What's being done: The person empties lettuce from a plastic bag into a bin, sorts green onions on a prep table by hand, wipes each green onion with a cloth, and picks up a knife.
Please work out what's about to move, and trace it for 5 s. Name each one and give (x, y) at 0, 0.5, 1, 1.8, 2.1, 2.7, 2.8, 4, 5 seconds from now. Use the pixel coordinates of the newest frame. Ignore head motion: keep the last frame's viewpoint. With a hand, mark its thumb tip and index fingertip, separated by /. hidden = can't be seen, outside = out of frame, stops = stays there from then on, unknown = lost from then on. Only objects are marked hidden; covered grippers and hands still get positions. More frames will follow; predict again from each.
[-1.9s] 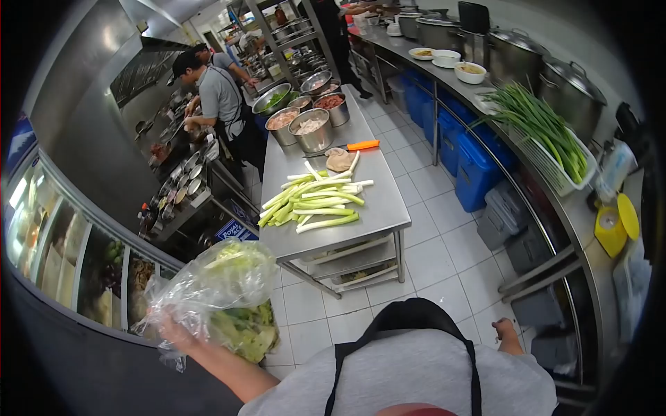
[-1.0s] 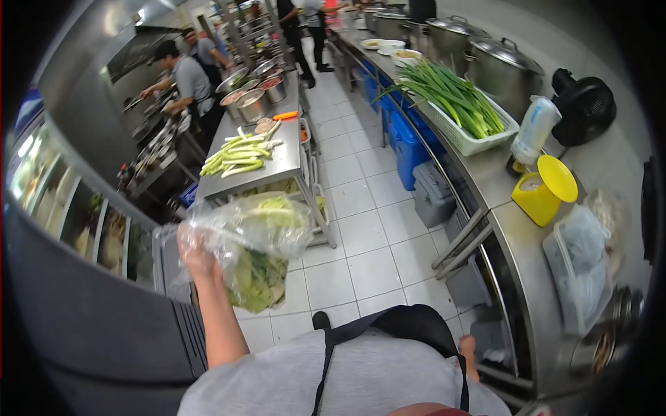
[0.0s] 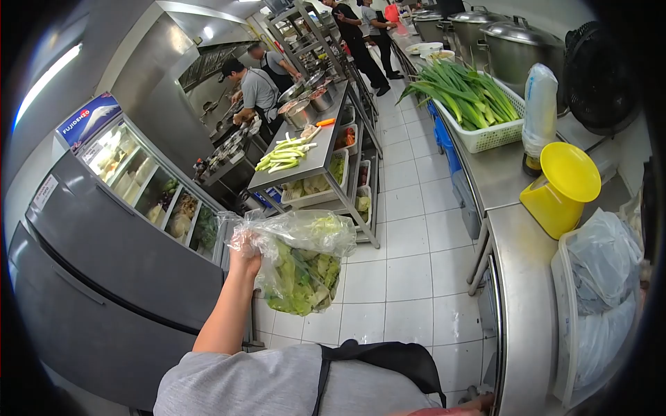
clear plastic bag: (297, 248) (295, 262) (297, 251) (267, 250) (286, 277) (411, 409) (419, 407) (425, 368) (454, 397)
bunch of lettuce leaves: (304, 270) (307, 285) (307, 274) (263, 263) (278, 290) (392, 415) (404, 413) (424, 380) (443, 393)
gray lined waste bin: (491, 372) (486, 374) (481, 376) (427, 372) (438, 407) stops
left hand: (252, 229)/(251, 227) (256, 242)/(254, 240) (261, 236)/(260, 234) (250, 237)/(249, 232) (271, 262)/(271, 254) (393, 379)/(410, 368) (401, 382)/(421, 368) (404, 381)/(404, 380) (453, 369)/(453, 367)
right hand: (486, 389)/(488, 391) (494, 378)/(496, 382) (490, 383)/(489, 379) (407, 369)/(401, 365) (364, 342)/(361, 346) outside outside (442, 395)/(448, 388) outside

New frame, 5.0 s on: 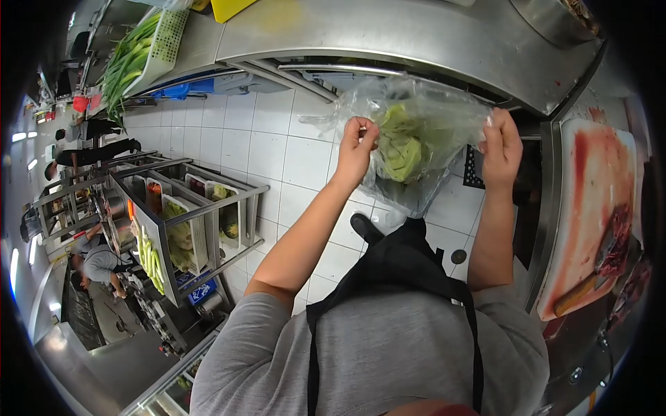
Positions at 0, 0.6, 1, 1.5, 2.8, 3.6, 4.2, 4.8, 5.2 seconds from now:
clear plastic bag: (411, 130) (377, 146) (389, 151) (386, 151) (419, 136) (415, 139) (401, 155) (383, 165) (359, 172)
bunch of lettuce leaves: (401, 146) (400, 157) (399, 170) (403, 167) (413, 130) stops
left hand: (374, 128)/(373, 129) (363, 136)/(376, 138) (364, 129)/(342, 113) (412, 206)/(398, 199) (373, 166)/(377, 158) (382, 166)/(389, 161) (390, 153)/(392, 142) (346, 157)/(358, 155) (318, 168)/(327, 165)
right hand: (483, 120)/(487, 137) (399, 178)/(411, 153) (408, 170)/(415, 160) (417, 149)/(417, 159) (483, 104)/(485, 121) (476, 108)/(479, 125) (415, 156)/(419, 137) (358, 181)/(358, 166) (417, 164)/(423, 158)

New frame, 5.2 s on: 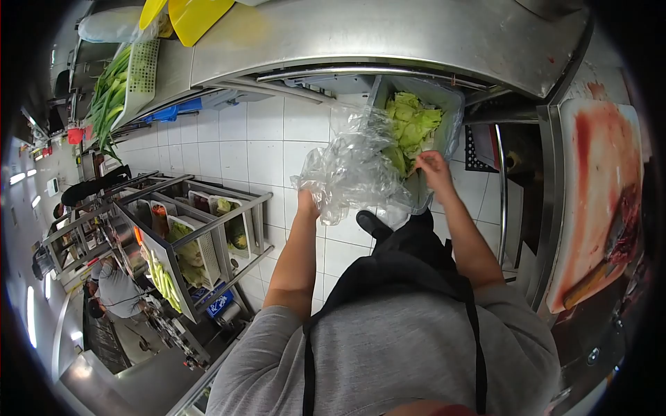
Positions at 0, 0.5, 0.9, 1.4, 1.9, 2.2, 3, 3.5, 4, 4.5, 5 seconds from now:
clear plastic bag: (354, 175) (344, 192) (290, 197) (256, 167) hidden hidden hidden hidden hidden hidden hidden
left hand: (311, 176)/(320, 172) (332, 196)/(338, 193) (275, 196)/(284, 189) (253, 189)/(241, 179) (295, 290)/(289, 286) (311, 303)/(307, 301) (276, 308)/(277, 306) (245, 295)/(248, 293) (162, 296)/(156, 299) (154, 275)/(148, 278) (156, 278)/(149, 279)
right hand: (410, 162)/(416, 155) (343, 195)/(337, 177) (299, 195)/(299, 161) (271, 162)/(261, 144) (341, 60)/(339, 50) (339, 58)/(337, 49) (323, 74)/(325, 67) (162, 226)/(161, 224) (149, 261)/(146, 259) (139, 247)/(139, 246) (148, 257)/(148, 255)

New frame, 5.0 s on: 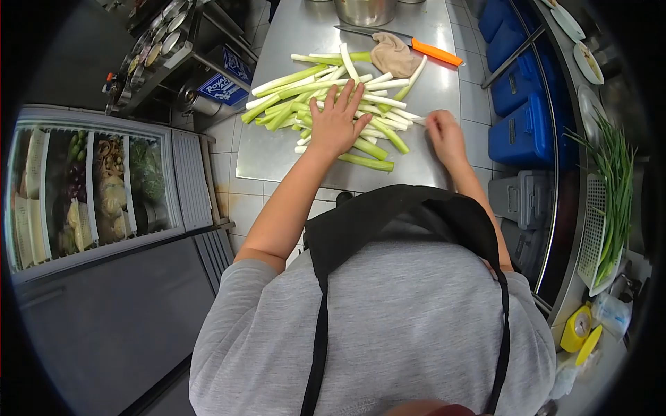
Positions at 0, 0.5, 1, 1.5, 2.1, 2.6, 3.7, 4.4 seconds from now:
trimmed green onion: (290, 79) (290, 79) (290, 79) (290, 79) (290, 79) (290, 79) (269, 61) (327, 83)
right hand: (431, 121)/(434, 121) (411, 129)/(404, 125) (397, 132)/(388, 127) (396, 133)/(393, 132) (398, 133)/(395, 133) (419, 139)/(413, 137) (420, 103)/(421, 107) (431, 58)/(433, 58)

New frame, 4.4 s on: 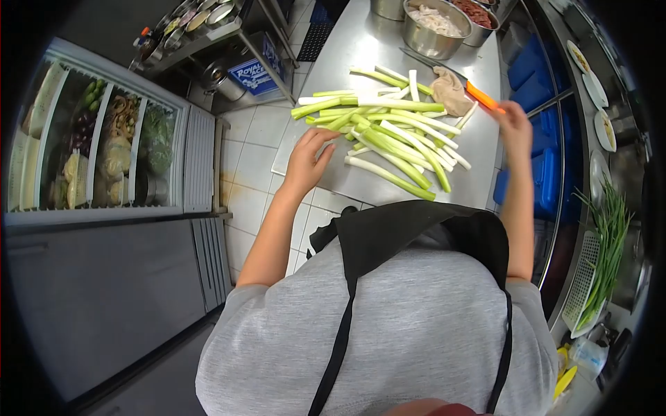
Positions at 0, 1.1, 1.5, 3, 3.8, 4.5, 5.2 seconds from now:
trimmed green onion: hidden (411, 132) (407, 139) (487, 344) (498, 391) (497, 395) (493, 384)
left hand: (337, 147)/(341, 134) (390, 172)/(386, 161) (395, 149)/(397, 132) (479, 350)/(477, 345) (496, 391)/(491, 392) (493, 401)/(495, 394) (493, 382)/(487, 384)
right hand: (494, 111)/(496, 111) (413, 149)/(420, 152) (410, 148)/(415, 140) (466, 392)/(463, 391) (461, 397)/(467, 398) (499, 395)/(503, 397) (490, 387)/(492, 388)

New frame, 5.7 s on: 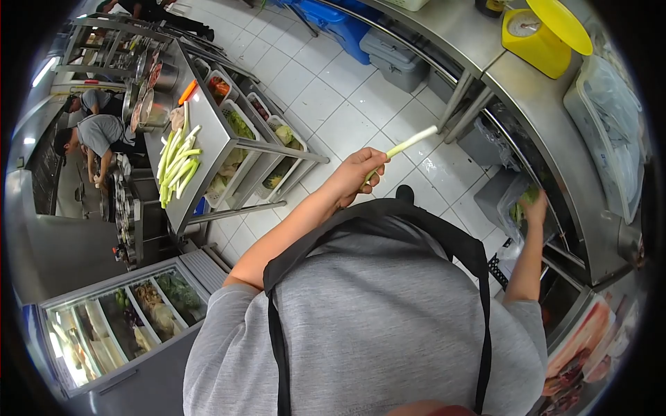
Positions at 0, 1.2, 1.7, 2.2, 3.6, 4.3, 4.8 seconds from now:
trimmed green onion: (401, 148) (401, 156) (400, 154) (396, 167) (425, 171) (328, 161) (225, 200)
left hand: (385, 155)/(388, 164) (387, 156)/(390, 169) (396, 168)/(389, 171) (381, 173)/(377, 188) (401, 172)/(395, 188) (326, 175)/(327, 188) (225, 213)/(224, 209)
right hand: (520, 196)/(533, 184) (427, 152)/(429, 147) (431, 151)/(432, 149) (488, 160)/(489, 155) (446, 171)/(439, 174) (515, 191)/(517, 204) (260, 166)/(262, 162)

